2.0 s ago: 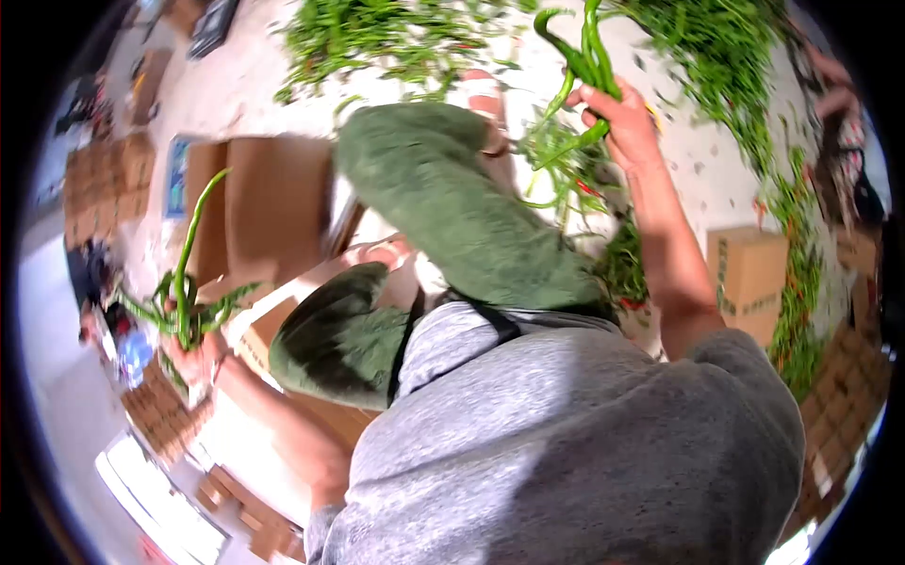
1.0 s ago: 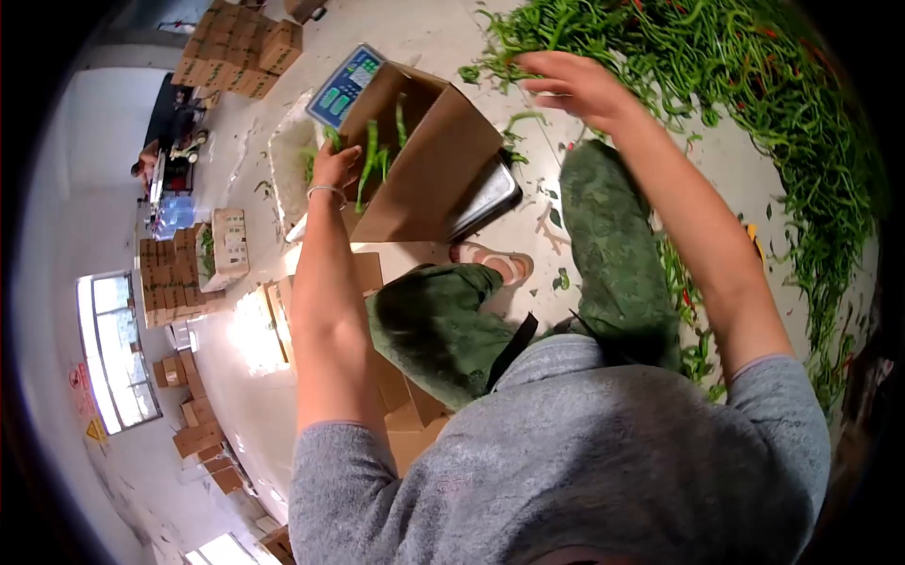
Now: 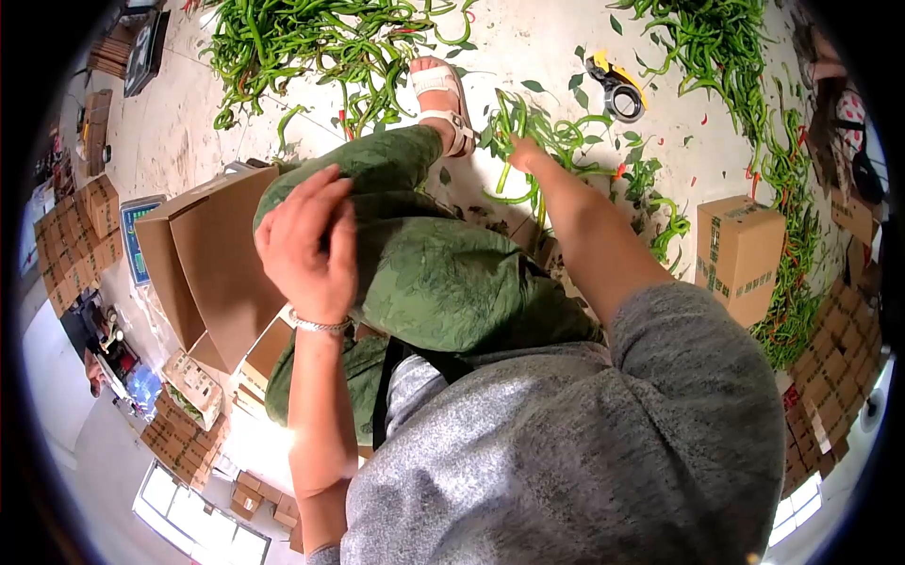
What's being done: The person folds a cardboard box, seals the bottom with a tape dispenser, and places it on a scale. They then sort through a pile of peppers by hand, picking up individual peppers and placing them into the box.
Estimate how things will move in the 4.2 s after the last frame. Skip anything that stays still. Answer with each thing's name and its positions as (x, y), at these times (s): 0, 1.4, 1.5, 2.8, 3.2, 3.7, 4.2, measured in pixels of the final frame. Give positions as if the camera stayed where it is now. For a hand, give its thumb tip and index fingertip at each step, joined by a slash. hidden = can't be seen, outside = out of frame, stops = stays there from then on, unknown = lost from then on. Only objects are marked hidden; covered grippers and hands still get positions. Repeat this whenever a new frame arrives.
long wavy green pepper: hidden hidden hidden (390, 187) (347, 179) (365, 150) (375, 143)
straight green pepper: hidden hidden hidden (515, 166) (515, 166) (503, 161) (409, 111)
left hand: (340, 206)/(336, 185) (324, 212)/(329, 191) (323, 216)/(327, 193) (410, 198)/(431, 150) (250, 164)/(259, 120) (365, 124)/(367, 106) (389, 128)/(397, 119)
right hand: (508, 155)/(513, 135) (504, 154)/(490, 142) (526, 182)/(521, 174) (461, 241)/(444, 228) (519, 190)/(524, 176) (512, 169)/(510, 153) (436, 125)/(429, 100)

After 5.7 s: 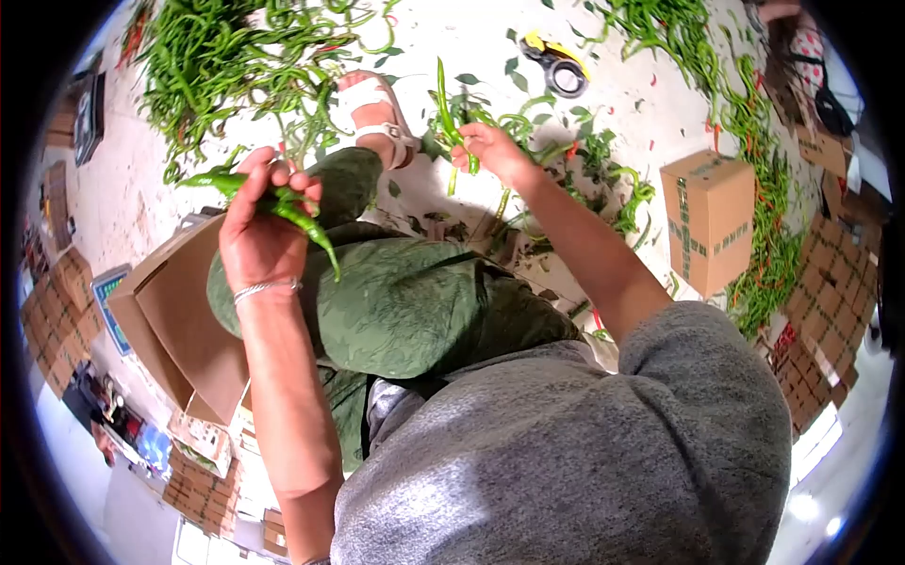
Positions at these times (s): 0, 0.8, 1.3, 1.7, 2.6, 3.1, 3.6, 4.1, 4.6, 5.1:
long wavy green pepper: (276, 205) (274, 172) (192, 207) (107, 420) hidden hidden hidden hidden hidden hidden
straight green pepper: (240, 188) (245, 151) (155, 206) (91, 431) hidden hidden hidden hidden hidden hidden
small cluster of peppers and leaves: (509, 138) (490, 121) hidden hidden hidden hidden hidden hidden hidden hidden
small heap of green peppers: hidden hidden (194, 81) (194, 81) (209, 110) (232, 137) (308, 154) (331, 172) (357, 173) (357, 173)
hooked green pepper: hidden hidden hidden (230, 165) (230, 165) (254, 143) (299, 160) (273, 186) (293, 189) (285, 185)
curled green peppers: hidden hidden hidden hidden hidden hidden hidden hidden (296, 91) (321, 104)
left hand: (251, 173)/(268, 149) (252, 153)/(270, 129) (181, 202)/(195, 168) (94, 403)/(89, 387) (248, 165)/(236, 161) (259, 163)/(241, 160) (309, 174)/(302, 170) (278, 192)/(287, 186) (294, 198)/(295, 198) (294, 191)/(294, 192)
right hand: (466, 141)/(460, 133) (474, 152)/(466, 130) (513, 212)/(511, 202) (497, 208)/(478, 197) (303, 103)/(286, 84) (264, 105)/(251, 101) (327, 130)/(312, 125) (329, 127)/(322, 118) (301, 81)/(299, 80) (336, 107)/(328, 109)

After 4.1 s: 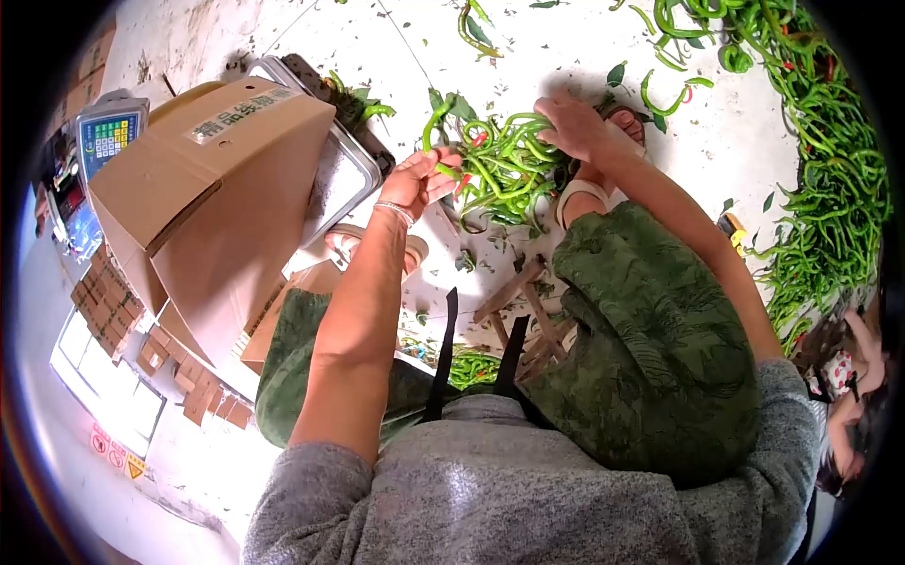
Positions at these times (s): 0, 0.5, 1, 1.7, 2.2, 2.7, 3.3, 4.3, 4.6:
hooked green pepper: (430, 134) (443, 144) (436, 131) (463, 98) (451, 84) (489, 95) (504, 99) (495, 82) (485, 80)
curled green peppers: hidden (577, 85) (570, 107) (620, 52) (547, 100) (540, 115) (539, 133) (541, 115) (532, 110)
slender green pepper: hidden hidden hidden hidden hidden hidden (557, 56) (526, 14) (512, 8)
left hand: (434, 151)/(449, 151) (440, 162)/(437, 155) (444, 152)/(441, 148) (486, 113)/(480, 94) (471, 89)/(474, 77) (521, 81)/(532, 88) (547, 109)/(549, 99) (527, 80)/(534, 73) (516, 76)/(523, 71)
right hand: (545, 128)/(544, 107) (598, 87)/(591, 74) (582, 134)/(569, 121) (625, 70)/(593, 59) (574, 113)/(567, 105) (630, 56)/(621, 49) (596, 150)/(576, 127) (702, 9)/outside (702, 10)/outside

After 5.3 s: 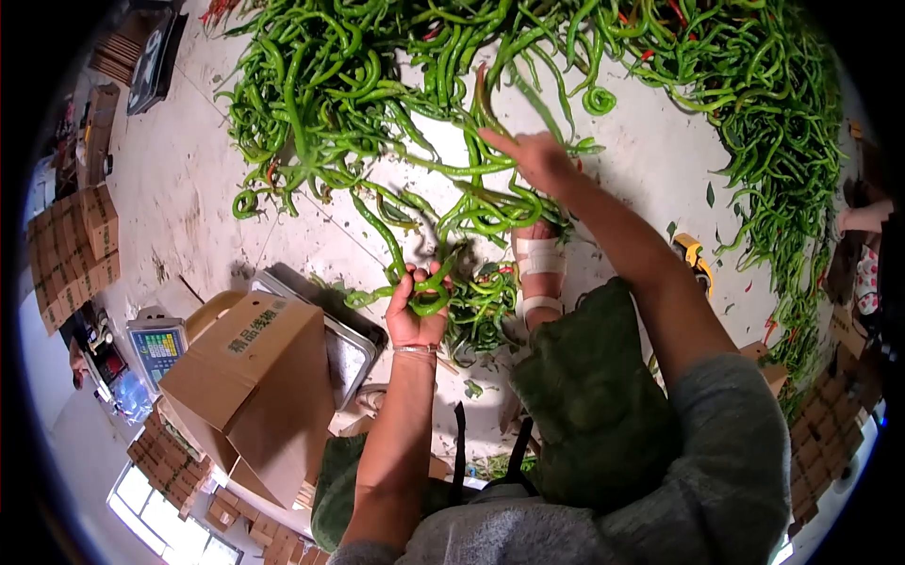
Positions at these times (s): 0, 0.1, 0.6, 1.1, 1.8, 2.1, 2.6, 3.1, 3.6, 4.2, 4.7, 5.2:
hooked green pepper: (386, 291) (383, 292) (382, 293) (385, 293) (306, 383) (214, 561) outside hidden hidden hidden hidden hidden
curled green peppers: (427, 294) (426, 295) (423, 297) (425, 296) (355, 381) (224, 533) outside (247, 513) hidden hidden hidden hidden
slender green pepper: (385, 234) (382, 232) (383, 236) (386, 241) (288, 313) (166, 537) outside hidden hidden hidden hidden hidden
long red-tipped green pepper: (491, 120) (495, 119) (524, 139) (509, 148) (562, 127) (500, 281) outside outside outside outside hidden hidden
left hand: (403, 278)/(410, 270) (402, 278)/(408, 269) (401, 279)/(407, 271) (402, 279)/(407, 271) (315, 374)/(321, 348) (208, 544)/(197, 533) outside (231, 526)/(211, 518) outside (399, 563)/(401, 564) outside/(353, 564) (385, 530)/(382, 514)
right hand: (528, 155)/(487, 133) (528, 155)/(489, 128) (554, 121)/(559, 97) (529, 159)/(531, 147) (581, 163)/(549, 164) (568, 311)/(451, 326) outside outside outside/(342, 564) (372, 532)/(368, 503) outside (660, 285)/(659, 277)

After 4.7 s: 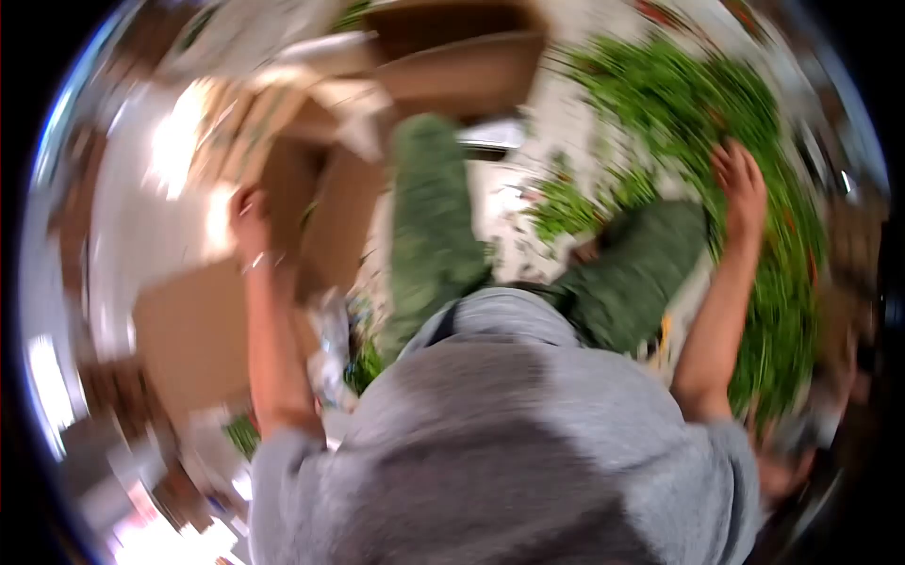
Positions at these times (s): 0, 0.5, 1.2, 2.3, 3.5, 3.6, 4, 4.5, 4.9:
bundle of long green peppers: hidden hidden hidden (632, 185) (630, 178) (632, 179) (621, 174) (627, 177) (615, 171)
left hand: (258, 192)/(255, 185) (612, 146)/(614, 144) (613, 176)/(613, 180) (638, 167)/(635, 170) (635, 162)/(636, 166) (637, 164)/(639, 167) (624, 153)/(626, 157) (632, 160)/(633, 167) (616, 156)/(618, 158)
right hand: (739, 152)/(730, 142) (699, 261)/(697, 263) (638, 203)/(652, 176) (671, 204)/(682, 209) (668, 205)/(669, 207) (656, 195)/(658, 191) (659, 191)/(665, 197) (641, 202)/(643, 198) (665, 174)/(662, 167)

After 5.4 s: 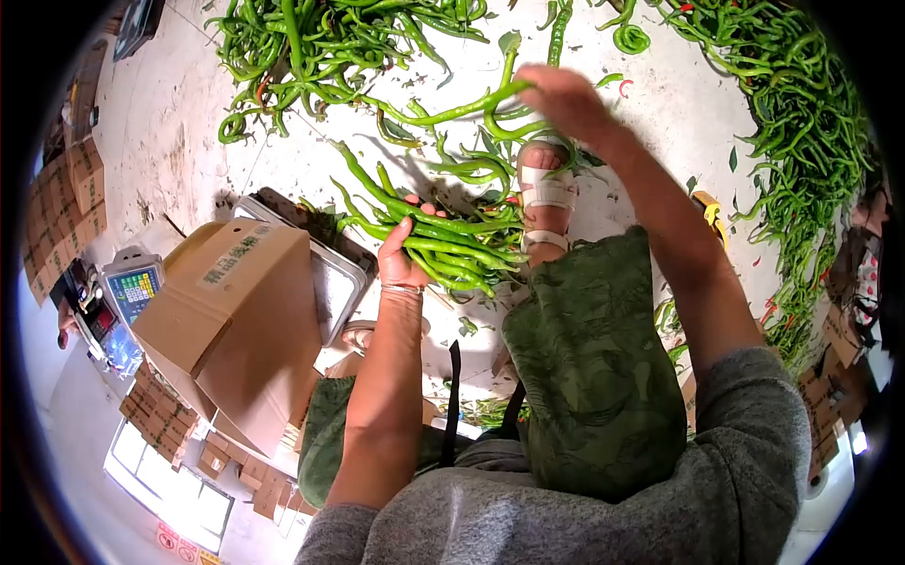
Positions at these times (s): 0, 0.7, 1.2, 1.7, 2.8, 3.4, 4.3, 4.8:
bundle of long green peppers: (436, 237) (431, 259) (372, 357) (344, 542) outside hidden hidden hidden
few long green peppers: (474, 106) (461, 160) (464, 156) outside outside hidden hidden hidden
U-shaped green pepper: hidden hidden hidden hidden hidden (331, 473) (423, 238) (134, 486)
long curved green pepper: (556, 42) (556, 42) (556, 42) (556, 42) (556, 42) (556, 42) (556, 42) (534, 66)
left hand: (409, 222)/(414, 199) (403, 246)/(409, 225) (335, 356)/(336, 320) (317, 551)/(298, 534) (279, 562)/(254, 552) (195, 436)/(195, 421) (454, 276)/(447, 255) (172, 490)/(148, 490)
right hand: (524, 94)/(521, 82) (482, 178)/(476, 165) (481, 176)/(478, 162) outside outside (271, 485)/(235, 450) (646, 42)/(634, 25) (520, 83)/(531, 86)

